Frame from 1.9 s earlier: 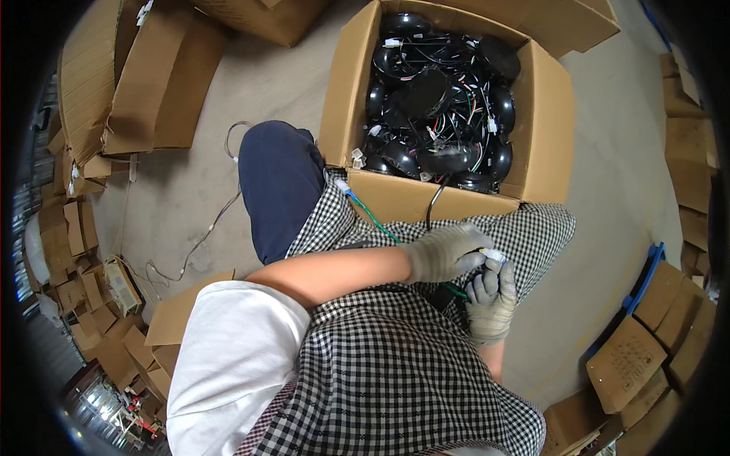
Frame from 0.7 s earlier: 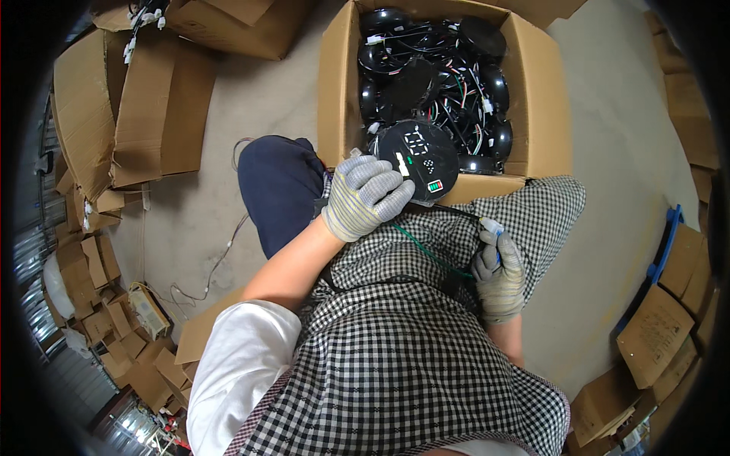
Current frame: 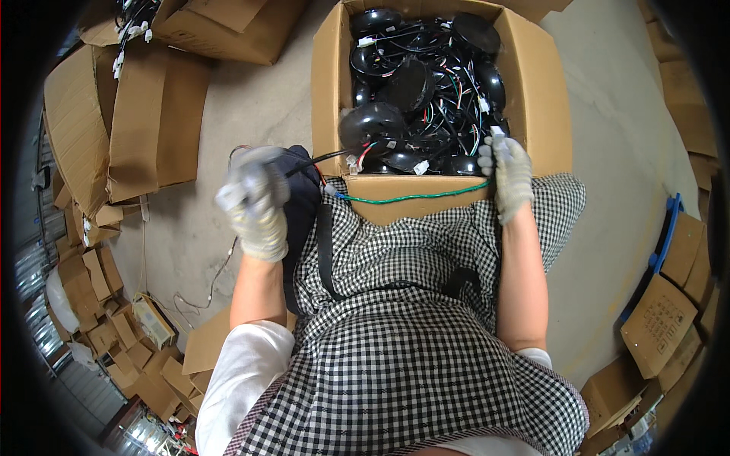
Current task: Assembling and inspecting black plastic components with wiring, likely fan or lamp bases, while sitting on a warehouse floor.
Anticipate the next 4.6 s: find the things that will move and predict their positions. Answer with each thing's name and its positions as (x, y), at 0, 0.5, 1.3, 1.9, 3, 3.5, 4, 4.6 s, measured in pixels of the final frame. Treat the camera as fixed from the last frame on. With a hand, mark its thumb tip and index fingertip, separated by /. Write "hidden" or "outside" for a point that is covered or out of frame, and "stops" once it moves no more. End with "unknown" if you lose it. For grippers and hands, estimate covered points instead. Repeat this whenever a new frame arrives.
green test cable with white plug: (422, 196) (420, 207) (412, 207) (388, 220) (376, 220) (413, 200) (427, 188) (440, 206)
round black display unit with wires: (373, 129) (338, 129) (351, 138) (359, 135) (355, 142) (372, 136) (366, 132) (362, 133)
round black display unit with wires: (408, 85) (408, 85) (455, 108) (408, 131) (421, 155) (435, 148) (440, 149) (443, 149)
left hand: (259, 168)/(276, 154) (280, 193)/(300, 169) (358, 234)/(366, 194) (376, 224)/(378, 214) (336, 259)/(331, 258) (339, 258)/(340, 255) (343, 256)/(357, 231) (372, 217)/(374, 208)
right hand: (496, 135)/(483, 145) (457, 130)/(457, 147) (411, 152)/(413, 153) (406, 217)/(410, 217) (400, 240)/(397, 239) (417, 119)/(419, 117) (485, 106)/(488, 107) (441, 114)/(438, 120)

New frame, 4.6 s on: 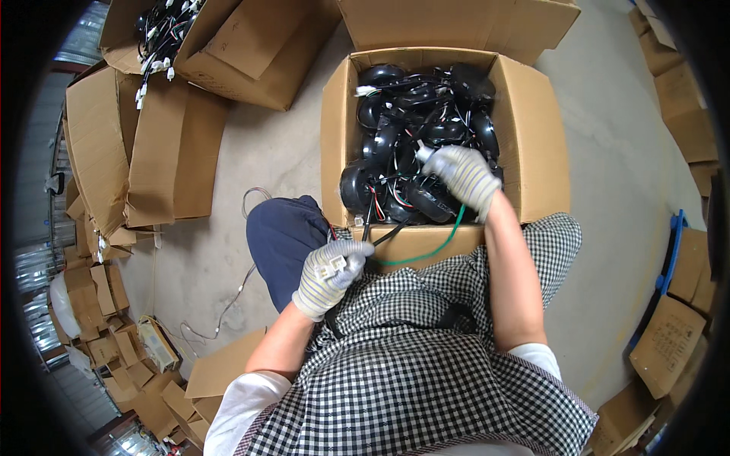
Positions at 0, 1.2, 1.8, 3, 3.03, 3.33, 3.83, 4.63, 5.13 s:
green test cable with white plug: (433, 252) (390, 272) (398, 257) (346, 251) (344, 253) (350, 253) (358, 250) (447, 291) (400, 270)
round black display unit with wires: (358, 186) (363, 198) (363, 196) (355, 200) (354, 202) (351, 200) (358, 199) hidden hidden
round black display unit with wires: (431, 199) (437, 203) (439, 203) (442, 207) (443, 209) hidden hidden hidden hidden
bunch of black wired display units: hidden (392, 174) (397, 176) (411, 167) (411, 168) (398, 181) (405, 184) (412, 185) (427, 186)
left hand: (367, 262)/(369, 254) (389, 279)/(392, 255) (375, 301)/(381, 281) (401, 274)/(403, 244) (402, 277)/(406, 247) (409, 297)/(424, 272) (416, 273)/(423, 257) (504, 271)/(517, 256) (514, 266)/(520, 272)
right hand: (433, 165)/(432, 170) (406, 275)/(401, 286) (390, 292)/(387, 311) (406, 281)/(403, 275) (405, 289)/(402, 281) (436, 318)/(427, 307) (452, 274)/(451, 277) (531, 269)/(515, 276) (535, 262)/(518, 269)

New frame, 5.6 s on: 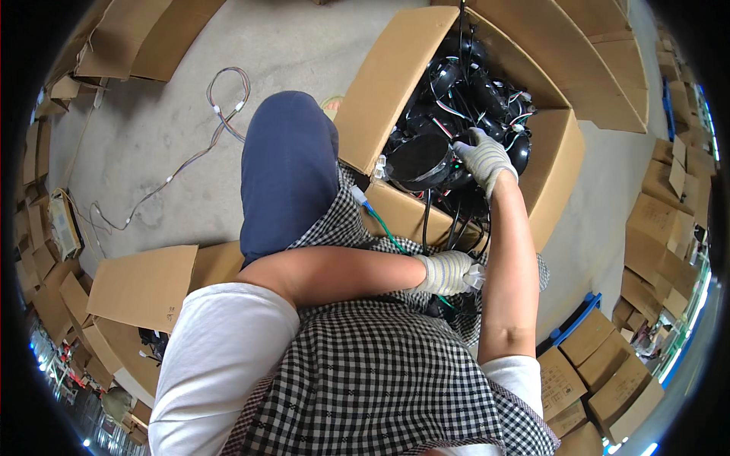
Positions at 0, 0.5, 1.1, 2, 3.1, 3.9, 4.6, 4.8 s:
green test cable with white plug: (394, 239) (389, 230) (445, 226) (406, 232) (440, 270) (429, 245) (446, 272) (428, 243)
bunch of black wired display units: (439, 163) (453, 168) (472, 164) (480, 169) (473, 164) (560, 204) (604, 187) (617, 211)
left hand: (469, 290)/(472, 290) (452, 285)/(474, 272) (419, 237)/(428, 217) (452, 286)/(467, 273) (413, 239)/(421, 236) (573, 145)/(554, 156) unknown
right hand: (461, 146)/(478, 134) (492, 224)/(491, 195) (484, 169)/(478, 166) (484, 303)/(473, 286) (440, 274)/(435, 261) (460, 278)/(440, 268) (453, 280)/(434, 270) (444, 273)/(428, 268)

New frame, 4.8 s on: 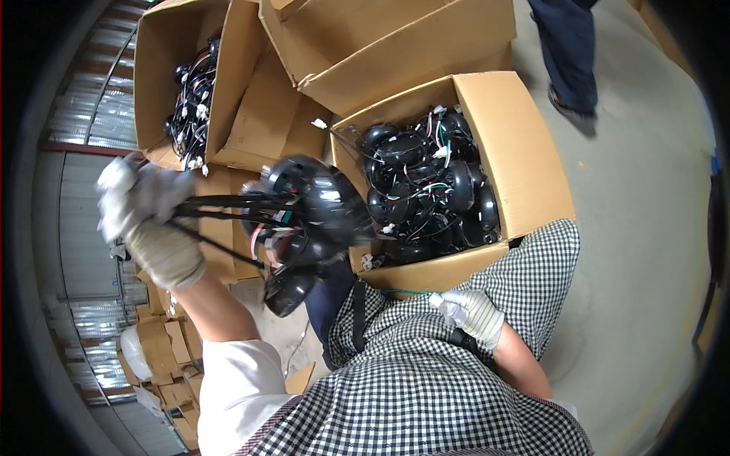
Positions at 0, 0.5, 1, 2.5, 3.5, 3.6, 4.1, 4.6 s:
green test cable with white plug: (408, 292) (407, 293) (439, 288) (421, 294) (410, 307) (410, 305) (438, 312) (430, 319)
bunch of black wired display units: (306, 222) (264, 110) (347, 17) hidden hidden hidden hidden hidden
round black display unit with wires: hidden hidden hidden hidden (362, 242) (367, 241) (432, 237) (414, 256)
left hand: (99, 201)/(108, 206) outside/(125, 4) outside (305, 102)/(320, 81) (419, 338)/(431, 320) (419, 345)/(432, 329) (410, 274)/(418, 265) (425, 330)/(433, 328)
right hand: (435, 307)/(432, 309) (435, 303)/(431, 304) (441, 292)/(436, 297) (445, 289)/(444, 291) (431, 333)/(437, 345) (432, 342)/(433, 344) (450, 367)/(443, 361) (442, 377)/(433, 377)

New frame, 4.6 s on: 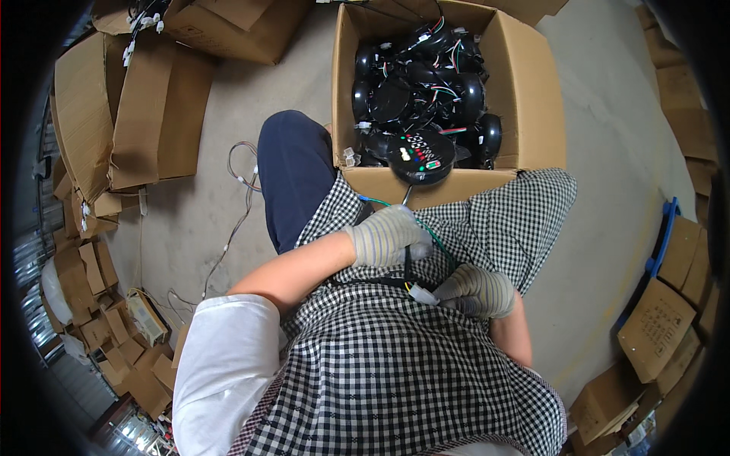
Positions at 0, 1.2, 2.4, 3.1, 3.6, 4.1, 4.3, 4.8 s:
green test cable with white plug: (431, 234) (434, 197) (440, 202) (433, 193) (457, 198) (380, 206) (379, 230) (398, 193)
round black display unit with wires: (421, 156) (369, 141) (381, 147) (388, 145) (390, 133) hidden hidden hidden
round black display unit with wires: hidden (475, 95) (398, 192) (397, 199) (399, 188) (373, 208) stops
bunch of black wired display units: hidden hidden hidden hidden hidden (407, 147) (412, 173) (409, 147)
left hand: (412, 250)/(421, 248) (327, 205)/(348, 211) (363, 229)/(369, 237) (356, 235)/(364, 212) (270, 146)/(316, 141) (324, 119)/(353, 125) (333, 130)/(357, 136) (328, 142)/(338, 130)
right hand: (441, 307)/(430, 307) (460, 122)/(460, 123) (399, 243)/(398, 240) (446, 156)/(444, 151) (455, 126)/(462, 129) (391, 213)/(394, 210) (383, 235)/(396, 232) (392, 196)/(400, 195)

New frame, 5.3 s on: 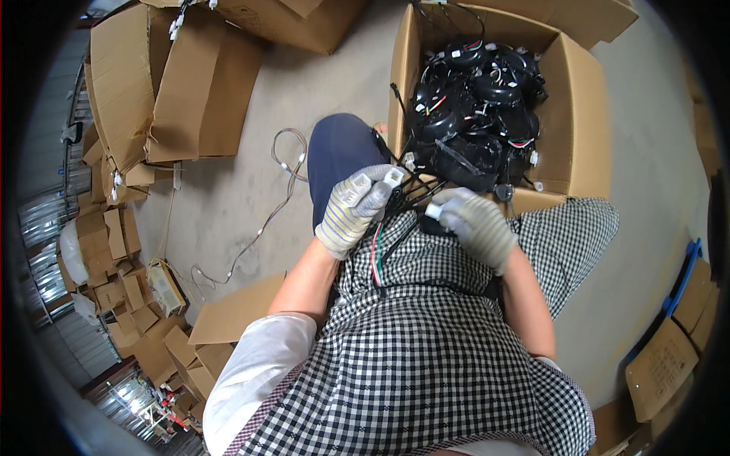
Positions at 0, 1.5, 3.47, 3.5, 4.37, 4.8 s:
green test cable with white plug: (436, 212) (501, 210) (443, 261) (444, 259) (487, 170) (453, 162)
round black display unit with wires: (436, 225) (456, 222) (448, 221) (449, 221) (448, 205) (448, 208)
bunch of black wired display units: (462, 165) (460, 172) (442, 158) (443, 158) (441, 140) (429, 134)
left hand: (389, 187)/(398, 179) (391, 223)/(393, 208) (410, 264)/(417, 250) (411, 263)/(418, 249) (382, 216)/(402, 214) (375, 164)/(390, 138)
right hand: (444, 221)/(443, 216) (512, 132)/(505, 132) (447, 259)/(446, 260) (449, 258)/(446, 259) (456, 90)/(446, 97) (456, 165)/(463, 163)

